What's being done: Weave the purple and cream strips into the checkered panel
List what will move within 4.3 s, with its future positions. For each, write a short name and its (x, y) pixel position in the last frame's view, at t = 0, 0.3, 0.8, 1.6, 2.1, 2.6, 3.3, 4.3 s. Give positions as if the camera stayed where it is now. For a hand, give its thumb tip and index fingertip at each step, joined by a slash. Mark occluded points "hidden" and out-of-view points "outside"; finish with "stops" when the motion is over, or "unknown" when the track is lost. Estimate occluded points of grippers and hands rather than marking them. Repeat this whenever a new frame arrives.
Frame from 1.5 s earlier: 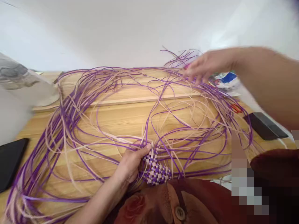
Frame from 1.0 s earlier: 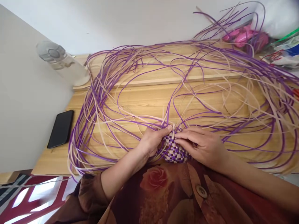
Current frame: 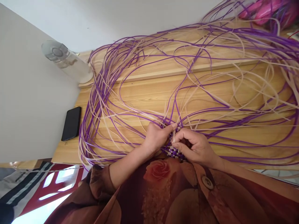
purple and cream checkered woven panel with loose strips: (173, 147) (173, 144) (175, 145) (176, 146) (177, 145) (176, 143) (175, 143) (179, 145)
left hand: (179, 124)/(175, 129) (177, 125)/(177, 127) (178, 130)/(174, 134) (178, 125)/(174, 132) (177, 124)/(177, 124) (174, 124)/(174, 123) (172, 120)/(176, 125) (186, 128)/(184, 121)
right hand: (174, 142)/(177, 145) (177, 144)/(178, 145) (178, 138)/(180, 142) (176, 138)/(178, 143) (174, 122)/(178, 124) (190, 75)/(196, 80) (177, 116)/(184, 120) (172, 107)/(179, 114)

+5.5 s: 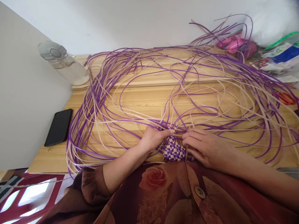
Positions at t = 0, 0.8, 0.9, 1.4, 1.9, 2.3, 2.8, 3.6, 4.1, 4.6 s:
purple and cream checkered woven panel with loose strips: (172, 148) (175, 145) (175, 145) (173, 139) (171, 136) (171, 136) stops
left hand: (175, 130)/(174, 127) (176, 115)/(169, 112) (176, 117)/(169, 113) (176, 118)/(172, 113) (173, 117)/(172, 113) (173, 116)/(172, 113) (175, 117)/(174, 114) (176, 119)/(173, 116) (177, 118)/(174, 117) (174, 118)/(172, 114)
right hand: (189, 148)/(186, 150) (189, 137)/(189, 134) (190, 139)/(189, 138) (186, 115)/(178, 110) (176, 110)/(175, 112) (178, 115)/(173, 113) (174, 112)/(169, 109) (172, 114)/(173, 114) (173, 111)/(170, 112) (177, 115)/(173, 120)

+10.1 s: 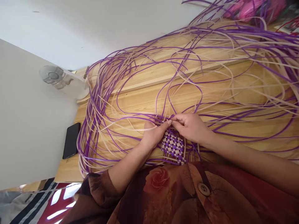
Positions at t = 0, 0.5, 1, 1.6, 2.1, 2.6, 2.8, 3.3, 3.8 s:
right hand: (173, 121)/(171, 126) (174, 125)/(172, 128) (175, 118)/(171, 119) (168, 134)/(175, 126) (180, 139)/(173, 136) (178, 132)/(186, 138) (170, 115)/(174, 118) (169, 114)/(175, 116) (177, 133)/(176, 135)

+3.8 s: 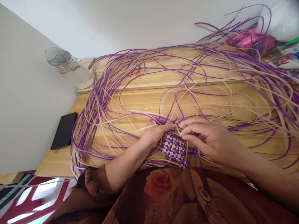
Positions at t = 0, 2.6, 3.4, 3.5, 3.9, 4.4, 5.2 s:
left hand: (178, 124)/(173, 123) (176, 125)/(173, 121) (174, 124)/(169, 119) (173, 124)/(169, 119) (173, 121)/(170, 122) (174, 120)/(171, 122) (178, 123)/(175, 125)

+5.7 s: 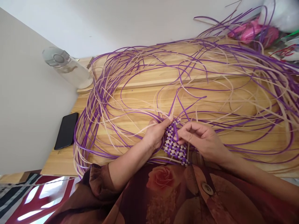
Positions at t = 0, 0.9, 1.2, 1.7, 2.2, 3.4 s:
left hand: (176, 117)/(171, 120) (175, 116)/(171, 122) (174, 115)/(172, 121) (165, 129)/(166, 126) (166, 127)/(166, 123) (164, 125)/(160, 122)
right hand: (179, 131)/(181, 135) (195, 84)/(194, 88) (190, 100)/(187, 103) (175, 122)/(180, 121) (173, 120)/(180, 121) (163, 123)/(161, 125)

